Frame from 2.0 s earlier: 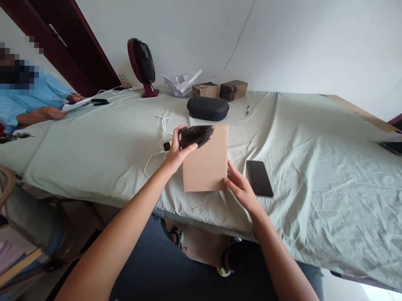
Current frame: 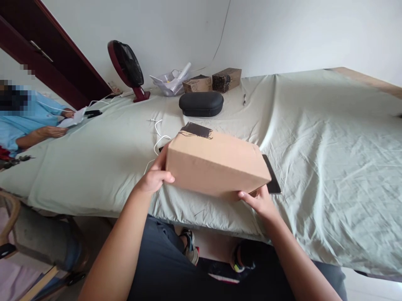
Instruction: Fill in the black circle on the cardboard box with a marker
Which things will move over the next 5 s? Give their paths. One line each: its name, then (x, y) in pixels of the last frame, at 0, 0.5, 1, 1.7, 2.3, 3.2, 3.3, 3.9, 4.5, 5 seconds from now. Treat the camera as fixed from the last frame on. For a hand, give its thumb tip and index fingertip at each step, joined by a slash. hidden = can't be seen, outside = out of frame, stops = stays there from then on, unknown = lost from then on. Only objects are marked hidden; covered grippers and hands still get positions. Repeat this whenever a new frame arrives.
cardboard box with black circle: (215, 162) (196, 169) (196, 162) (210, 166) (199, 162) (200, 161) (200, 161) (206, 164) (200, 159) (195, 160)
black marker: hidden (227, 166) hidden hidden (235, 172) (237, 168) (237, 166) (267, 170) (235, 222) (238, 216)
left hand: (173, 173)/(179, 143) (172, 152)/(175, 147) (175, 172)/(178, 142) (174, 166)/(183, 146) (178, 167)/(177, 136) (178, 167)/(179, 138) (179, 166)/(180, 138) (192, 194)/(172, 132) (208, 196)/(180, 135) (213, 186)/(196, 147)
right hand: (239, 190)/(253, 156) (220, 207)/(222, 170) (221, 201)/(223, 176) (224, 187)/(223, 174) (234, 177)/(229, 166) (235, 174)/(235, 173) (235, 173)/(235, 172) (248, 168)/(251, 165) (213, 198)/(216, 201) (217, 189)/(218, 192)

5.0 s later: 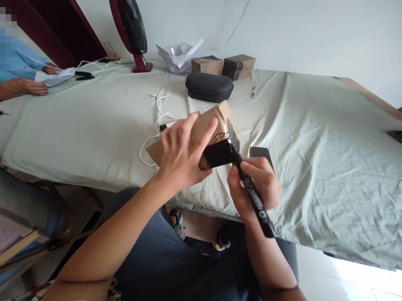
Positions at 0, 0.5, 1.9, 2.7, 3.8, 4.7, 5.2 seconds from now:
cardboard box with black circle: (206, 139) (218, 146) (209, 127) (214, 127) stops
black marker: (252, 191) (284, 175) (274, 187) (238, 164) (255, 176) (237, 157) (237, 158)
black marker cap: (240, 166) (240, 166) (240, 166) (240, 166) (234, 159) hidden hidden
left hand: (221, 167)/(214, 122) (212, 173)/(221, 124) (201, 151)/(173, 98) (207, 163)/(214, 167) (225, 156)/(224, 160) (204, 185)/(193, 191) (202, 182)/(194, 186)
right hand: (231, 167)/(234, 168) (253, 158)/(262, 161) (263, 174)/(263, 169) (237, 162)/(235, 156) (243, 165)/(234, 157) (240, 170)/(235, 173) (251, 169)/(252, 172)

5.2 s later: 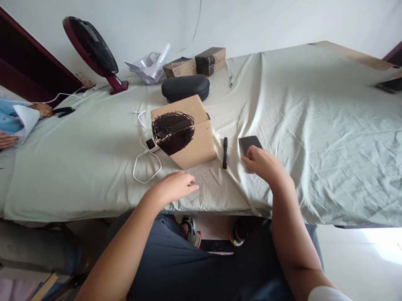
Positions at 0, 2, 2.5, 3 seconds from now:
black smartphone: (251, 150) (166, 193) (188, 175) hidden
right hand: (243, 161)/(245, 164) (171, 210)/(158, 179) (206, 154)/(166, 166) unknown

